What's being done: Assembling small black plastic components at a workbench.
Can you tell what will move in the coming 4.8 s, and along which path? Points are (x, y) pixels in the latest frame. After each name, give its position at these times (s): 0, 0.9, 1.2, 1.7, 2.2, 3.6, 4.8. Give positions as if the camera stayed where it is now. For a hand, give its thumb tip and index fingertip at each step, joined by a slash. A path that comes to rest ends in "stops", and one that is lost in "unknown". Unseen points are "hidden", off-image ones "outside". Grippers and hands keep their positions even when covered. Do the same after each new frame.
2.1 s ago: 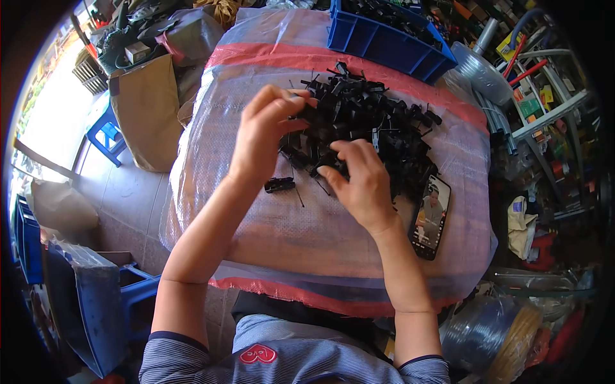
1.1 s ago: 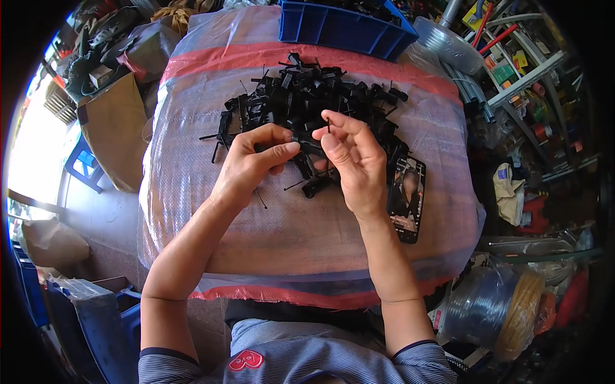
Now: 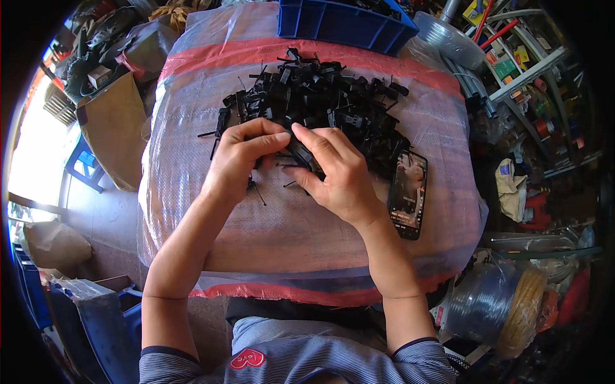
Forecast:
black plastic clip with pins: (301, 152) (248, 151) hidden hidden hidden hidden hidden
black plastic clip with pins: hidden (299, 157) (307, 147) (302, 139) (301, 146) hidden hidden
left hand: (284, 135)/(286, 136) (266, 123)/(262, 110) (297, 144)/(294, 138) (301, 148)/(294, 141) (294, 151)/(291, 138) (298, 157)/(298, 137) (307, 155)/(299, 145)
right hand: (295, 168)/(298, 125) (298, 164)/(305, 149) (319, 140)/(311, 130) (318, 145)/(316, 135) (314, 150)/(308, 141) (325, 179)/(317, 163) (320, 150)/(317, 140)

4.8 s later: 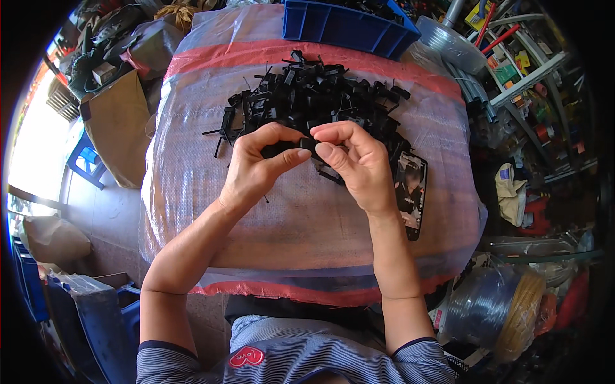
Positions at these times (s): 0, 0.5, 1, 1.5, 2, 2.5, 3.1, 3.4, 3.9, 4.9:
black plastic clip with pins: (307, 145) (305, 148) (307, 155) (297, 137) hidden hidden hidden hidden hidden hidden
black plastic clip with pins: hidden hidden hidden hidden hidden (372, 115) (301, 147) (298, 141) stops
left hand: (308, 154)/(300, 145) (302, 155)/(297, 139) (301, 146)/(301, 146) (298, 137)/(293, 134) outside (342, 64)/(336, 56) (300, 157)/(295, 148) (298, 154)/(293, 139) (288, 151)/(284, 139) (293, 149)/(289, 147)
right hand: (321, 149)/(318, 139) (318, 149)/(308, 145) (301, 163)/(303, 133) (303, 149)/(298, 118) (336, 152)/(330, 133) (378, 113)/(381, 101) (319, 141)/(318, 120) (310, 149)/(309, 137) (306, 151)/(299, 140) (300, 159)/(299, 134)

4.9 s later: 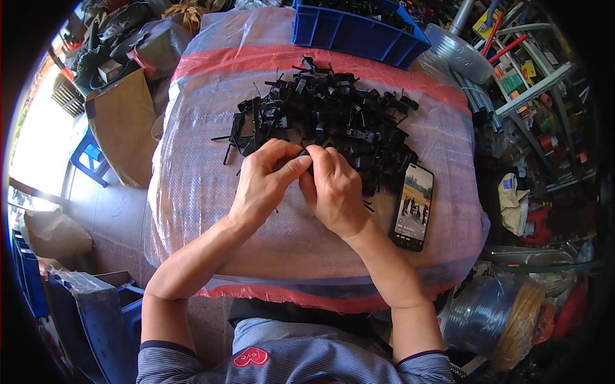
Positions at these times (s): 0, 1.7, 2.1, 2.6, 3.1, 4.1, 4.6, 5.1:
black plastic clip with pins: hidden (311, 157) (304, 159) (304, 159) (255, 141) hidden hidden hidden
black plastic clip with pins: hidden hidden hidden hidden (335, 134) (304, 161) (302, 157) (305, 162)
left hand: (303, 159)/(298, 157) (303, 165)/(300, 153) (293, 144)/(295, 147) (304, 165)/(298, 157) (287, 152)/(291, 124) (308, 176)/(300, 156) (291, 148)/(289, 148) (309, 164)/(302, 157)
right hand: (308, 170)/(309, 145) (319, 159)/(314, 151) (304, 176)/(307, 142) (304, 169)/(307, 149) (336, 137)/(340, 126) (316, 161)/(312, 155) (302, 177)/(305, 140) (305, 171)/(306, 149)

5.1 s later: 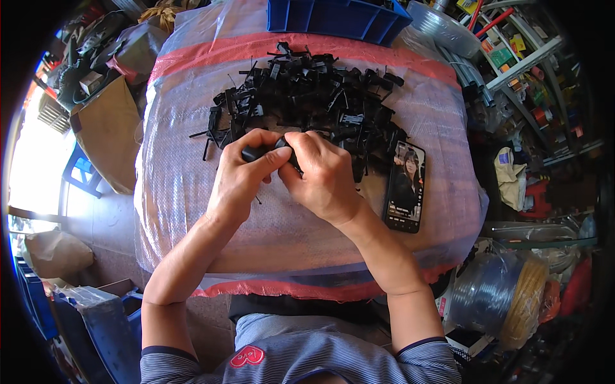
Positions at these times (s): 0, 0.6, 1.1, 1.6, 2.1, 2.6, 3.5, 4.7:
black plastic clip with pins: (285, 149) (241, 149) hidden hidden hidden hidden hidden hidden
black plastic clip with pins: hidden (317, 126) (287, 133) (284, 141) (283, 143) (290, 149) (261, 8) hidden
black plastic clip with pins: hidden hidden hidden hidden hidden hidden (319, 145) (297, 143)
left hand: (289, 151)/(283, 144) (250, 123)/(257, 109) (280, 140)/(272, 132) (287, 152)/(278, 140) (282, 151)/(274, 138) (285, 147)/(282, 143) outside (291, 156)/(296, 130)
right hand: (287, 158)/(285, 135) (316, 131)/(319, 116) (317, 125)/(312, 113) (298, 143)/(288, 129) (298, 146)/(291, 144) (290, 161)/(291, 133) (331, 166)/(324, 146) (325, 126)/(323, 113)

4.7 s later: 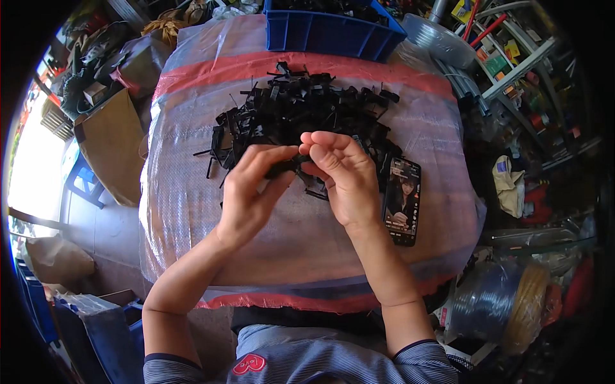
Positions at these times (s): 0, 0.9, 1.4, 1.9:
black plastic clip with pins: (296, 163) (283, 172) (281, 173) (277, 174)
left hand: (290, 175)/(294, 150) (281, 181)/(280, 164) (265, 162)/(269, 166) (278, 175)/(274, 174)
right hand: (322, 147)/(320, 134) (292, 170)/(289, 168) (280, 204)/(278, 159) (284, 184)/(285, 165)

